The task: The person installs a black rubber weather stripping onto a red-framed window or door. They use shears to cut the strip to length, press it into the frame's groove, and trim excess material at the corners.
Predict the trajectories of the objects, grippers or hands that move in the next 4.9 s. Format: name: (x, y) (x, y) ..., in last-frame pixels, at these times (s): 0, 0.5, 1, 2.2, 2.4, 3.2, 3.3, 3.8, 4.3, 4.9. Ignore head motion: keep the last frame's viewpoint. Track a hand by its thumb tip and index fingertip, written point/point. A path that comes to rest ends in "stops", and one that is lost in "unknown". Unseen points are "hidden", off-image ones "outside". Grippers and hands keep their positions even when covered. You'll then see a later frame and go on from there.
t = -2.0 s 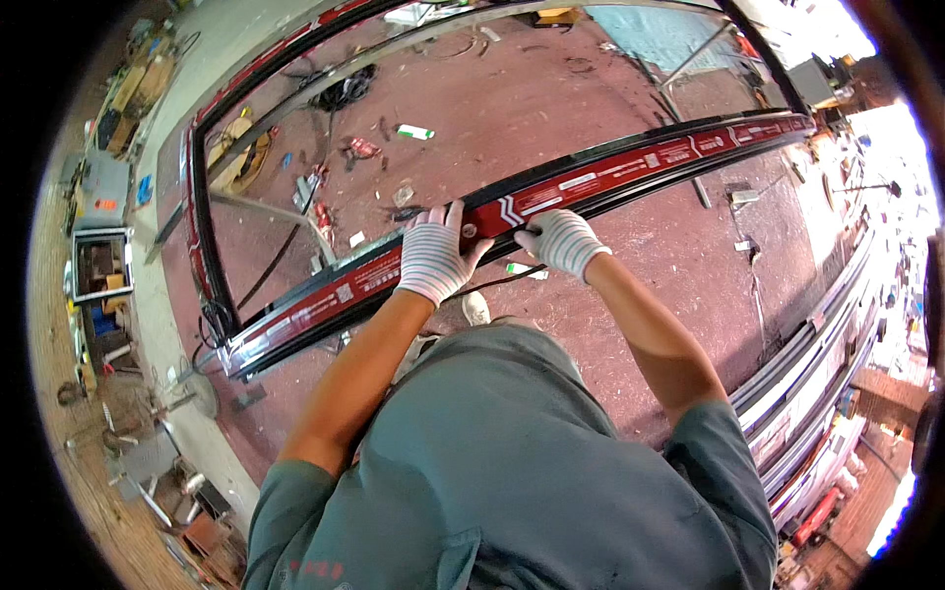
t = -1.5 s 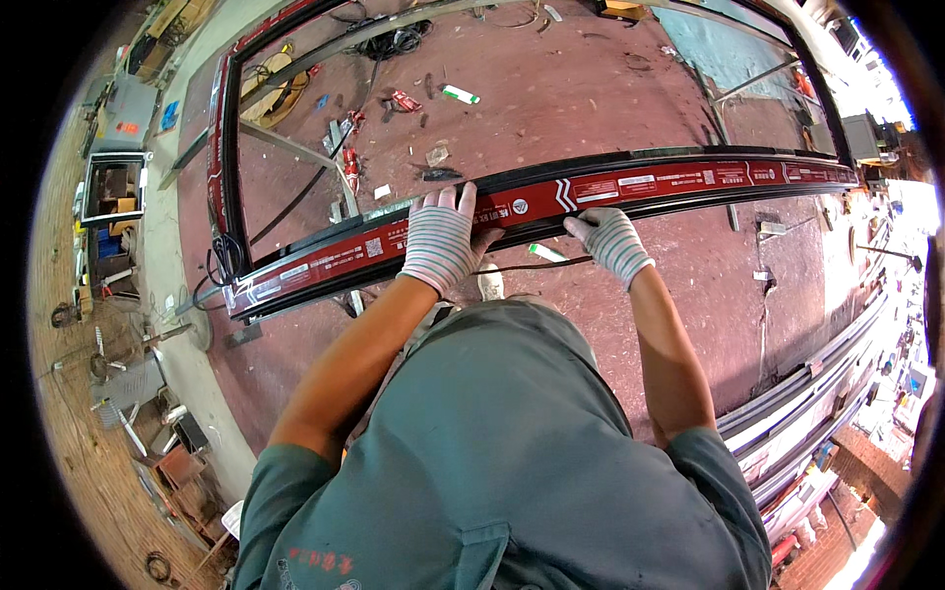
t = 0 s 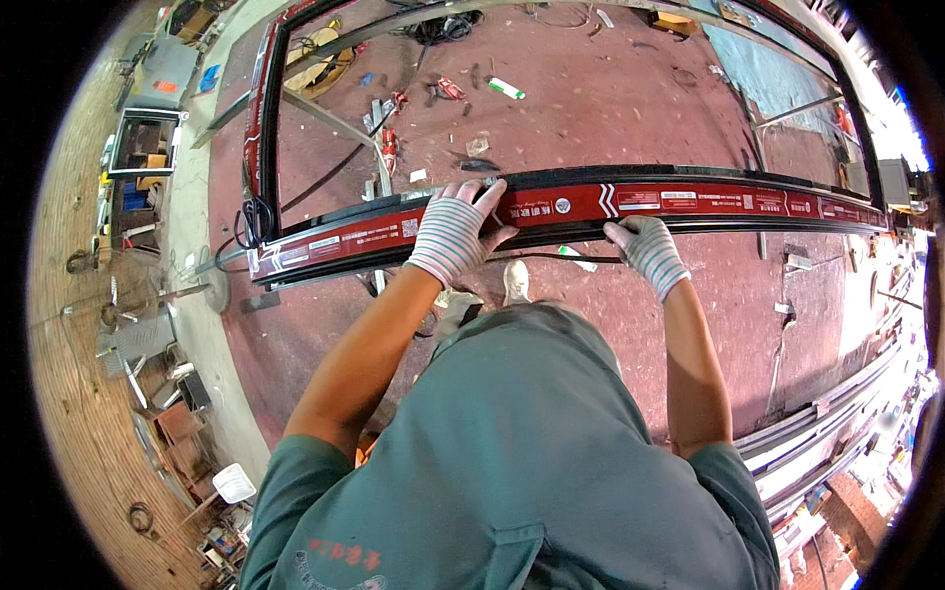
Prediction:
large shears with dark loop handles: (255, 214) (255, 214) (255, 214) (255, 214) (255, 214) (261, 205) (260, 204) (255, 208) (439, 318) (683, 427)
long black rubber weather strip: (554, 257) (551, 262) (546, 255) (484, 268) (456, 273) (490, 256) stops
left hand: (507, 232)/(500, 181) (493, 240)/(478, 181) (473, 237)/(455, 186) (339, 263)/(313, 241) (317, 290)/(292, 274) (256, 224)/(255, 230) (253, 225)/(253, 228) (250, 237)/(263, 238) (418, 338)/(437, 331) (560, 344)/(563, 320)
right hand: (605, 227)/(610, 237) (604, 226)/(610, 241) (607, 226)/(613, 241) (616, 224)/(623, 242) (620, 224)/(627, 240) (605, 270)/(629, 258) (586, 286)/(607, 276) (472, 323)/(483, 312) (403, 365)/(412, 329) (661, 432)/(656, 430)

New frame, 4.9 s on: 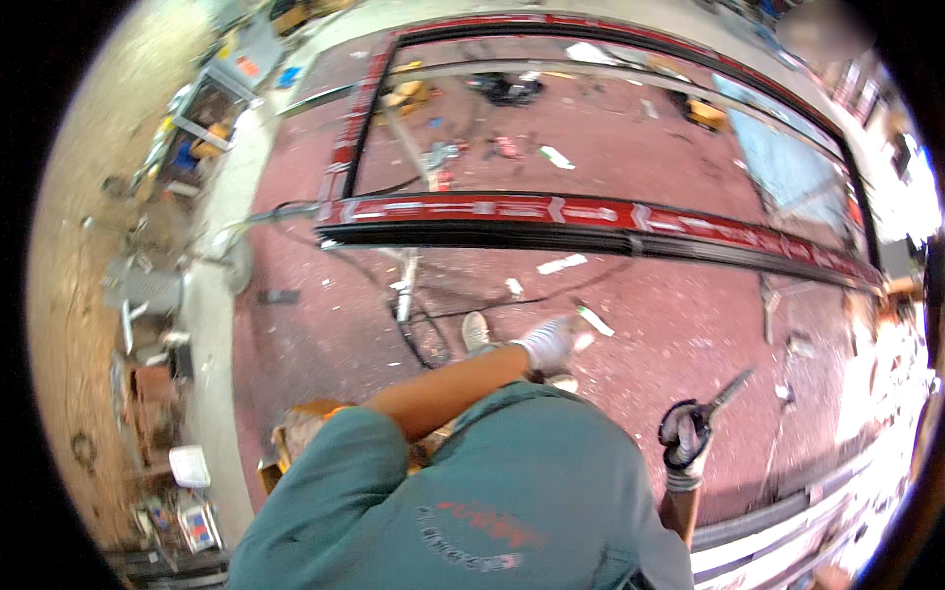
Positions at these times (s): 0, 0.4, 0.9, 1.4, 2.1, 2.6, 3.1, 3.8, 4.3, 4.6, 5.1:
large shears with dark loop handles: (704, 414) (726, 427) (773, 401) (753, 325) (791, 312) (798, 231) (774, 225) (784, 244) (810, 275) (808, 251) (914, 284)
long black rubber weather strip: (532, 301) (558, 291) (522, 312) (579, 325) (587, 323) (595, 354) (533, 388) (668, 144) (574, 163) (568, 296) (743, 305)
left hand: (586, 352)/(590, 334) (584, 289)/(566, 271) (595, 322)/(571, 323) (694, 288)/(690, 302) (734, 302)/(723, 301) (542, 494)/(528, 493) (385, 556)/(392, 547) unknown
right hand: (684, 415)/(677, 423) (729, 430)/(699, 432) (746, 396)/(748, 404) (748, 322)/(731, 323) (761, 321)/(757, 316) (785, 224)/(783, 226) (761, 225)/(760, 228) (762, 246)/(757, 251) (809, 270)/(802, 269) (808, 255)/(794, 265) (916, 288)/(908, 298)

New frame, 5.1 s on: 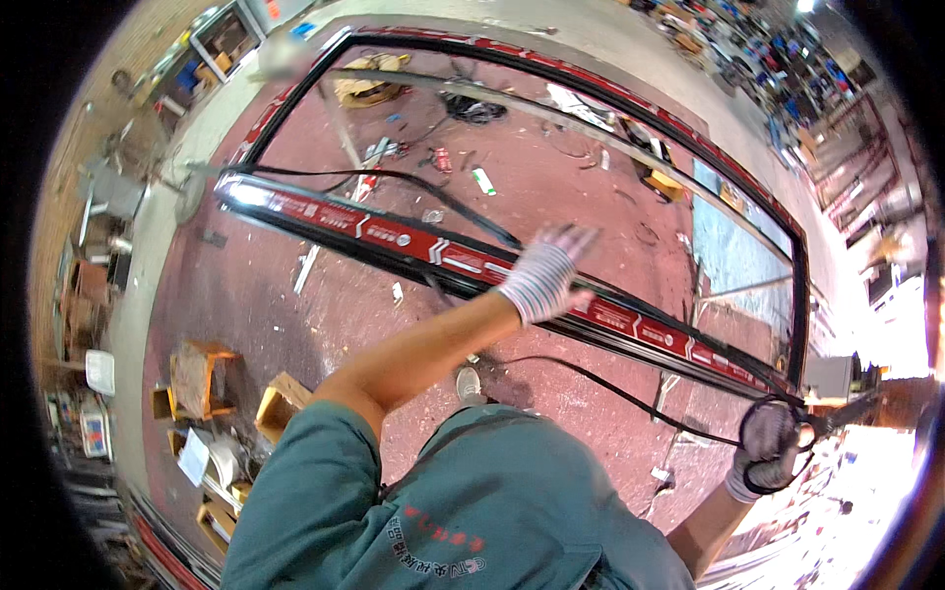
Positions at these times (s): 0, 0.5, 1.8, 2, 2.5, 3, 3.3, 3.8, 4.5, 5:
large shears with dark loop handles: (805, 428) (820, 514) (850, 396) (829, 381) (797, 396) (781, 420) (785, 417) (784, 412) (788, 417) (791, 436)
long black rubber weather strip: (591, 376) (678, 298) (853, 351) (851, 352) (791, 309) (797, 341) (787, 371) stops
left hand: (593, 294)/(594, 230) (511, 201)/(511, 182) unknown
right hand: (799, 437)/(781, 445) (828, 505)/(820, 508) (846, 385)/(843, 384) (825, 372)/(822, 374) (794, 389)/(790, 392) (777, 415)/(776, 416) (783, 410)/(782, 413) (783, 408)/(779, 408) (787, 413)/(783, 412) (799, 441)/(781, 437)

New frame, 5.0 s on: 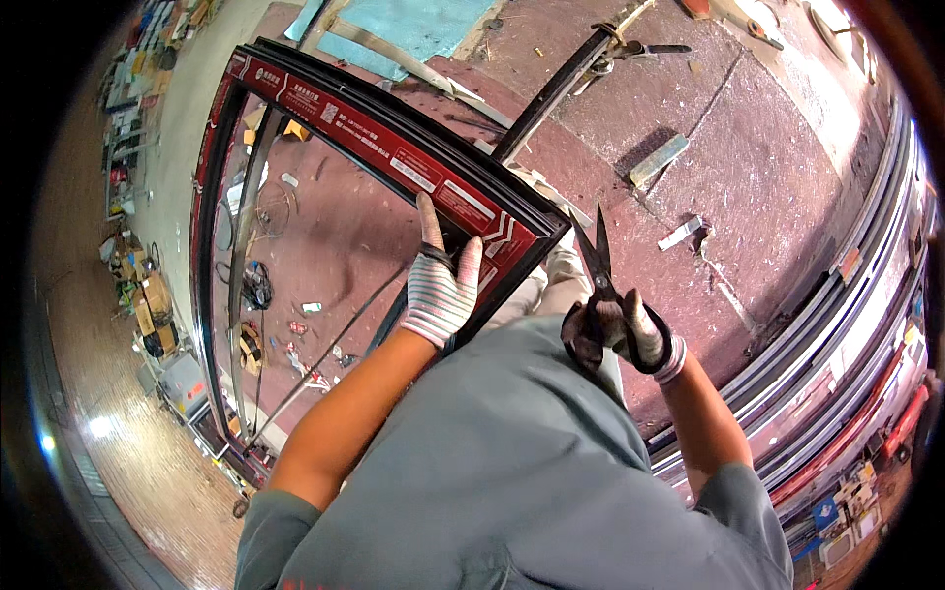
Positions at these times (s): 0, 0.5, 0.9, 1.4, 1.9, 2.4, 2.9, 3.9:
large shears with dark loop handles: (605, 295) (568, 323) (561, 315) (593, 308) (559, 302) (506, 273) (501, 263) (496, 280)
long black rubber weather strip: (430, 254) (431, 255) (430, 255) (430, 257) (406, 265) (431, 277) (436, 263) (427, 268)
left hand: (476, 240)/(415, 193) (476, 241)/(417, 191) (476, 243)/(421, 191) (476, 244)/(416, 191) (447, 242)/(428, 207) (507, 288)/(509, 273) (507, 283)/(511, 258) (493, 280)/(510, 254)
right hand: (642, 291)/(568, 337) (613, 322)/(529, 367) (607, 316)/(527, 362) (586, 327)/(556, 318) (545, 341)/(585, 275) (519, 308)/(551, 260) (535, 286)/(542, 253) (490, 288)/(497, 233)

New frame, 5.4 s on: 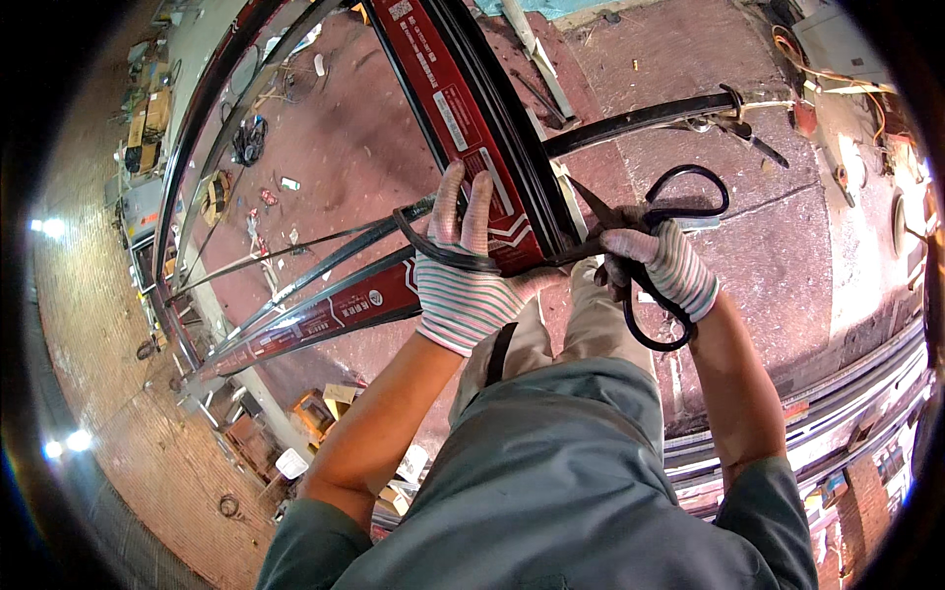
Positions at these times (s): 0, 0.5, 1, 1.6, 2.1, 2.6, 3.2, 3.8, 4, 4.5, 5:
large shears with dark loop handles: (620, 232) (616, 225) (585, 191) (651, 205) (581, 299) (629, 274) (536, 192) (549, 173) (548, 166) (615, 220) (629, 363)
long black rubber weather strip: (421, 243) (429, 248) (436, 253) (430, 249) (419, 236) (415, 223) (396, 222) (381, 231) stops
left hand: (559, 285)/(486, 175) (559, 281)/(490, 178) (553, 284)/(488, 177) (549, 285)/(490, 179) (536, 274)/(497, 176) (541, 272)/(530, 192) (486, 211)/(504, 202) (478, 198)/(499, 189) (474, 196)/(497, 185) (463, 224)/(502, 211) (476, 224)/(493, 222)
right hand: (605, 233)/(606, 247) (592, 229)/(587, 238) (565, 217)/(562, 213) (617, 215)/(591, 196) (551, 263)/(554, 228) (577, 249)/(595, 215) (548, 200)/(536, 182) (551, 187)/(595, 150) (545, 194)/(592, 161) (550, 226)/(591, 204) (617, 362)/(615, 407)

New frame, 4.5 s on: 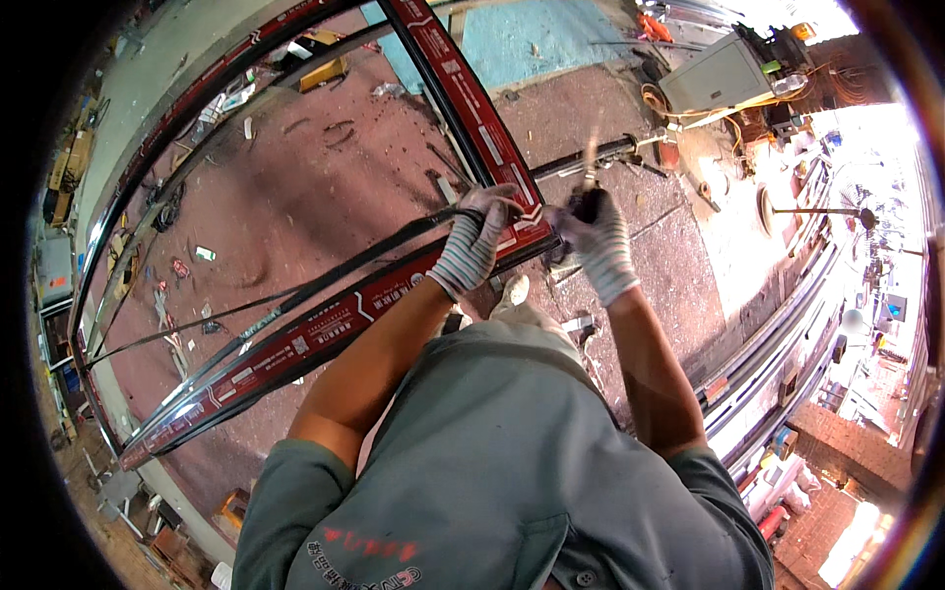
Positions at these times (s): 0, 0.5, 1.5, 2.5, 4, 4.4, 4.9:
large shears with dark loop handles: (588, 199) (614, 284) (603, 263) (601, 269) (609, 210) (586, 235) (542, 231)
long black rubber weather strip: (421, 226) (427, 222) (444, 215) (451, 214) (423, 226) (435, 221) (458, 214)
left hand: (502, 206)/(516, 204) (505, 210)/(509, 213) (506, 213)/(497, 209) (505, 212)/(496, 207) (517, 210)/(507, 201) (529, 253)/(513, 183) (520, 253)/(517, 181)
right hand: (551, 208)/(570, 195) (608, 283)/(614, 321) (594, 267)/(606, 289) (597, 260)/(608, 304) (586, 210)/(622, 236) (565, 245)/(568, 254) (524, 243)/(526, 243)

